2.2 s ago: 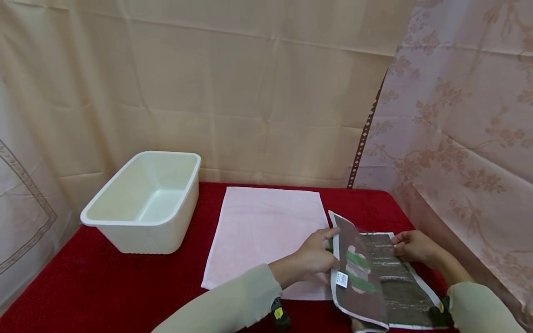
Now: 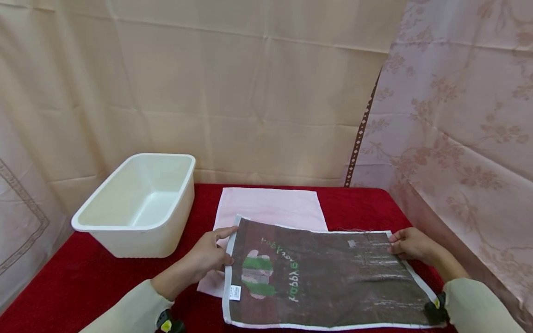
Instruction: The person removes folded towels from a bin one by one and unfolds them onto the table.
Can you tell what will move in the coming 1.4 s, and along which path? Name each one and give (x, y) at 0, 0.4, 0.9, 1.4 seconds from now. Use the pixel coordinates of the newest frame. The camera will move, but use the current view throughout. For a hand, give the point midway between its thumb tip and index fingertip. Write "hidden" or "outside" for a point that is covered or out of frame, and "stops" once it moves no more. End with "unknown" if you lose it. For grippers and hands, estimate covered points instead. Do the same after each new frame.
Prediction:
left hand: (237, 245) (234, 256) (237, 281) (232, 285)

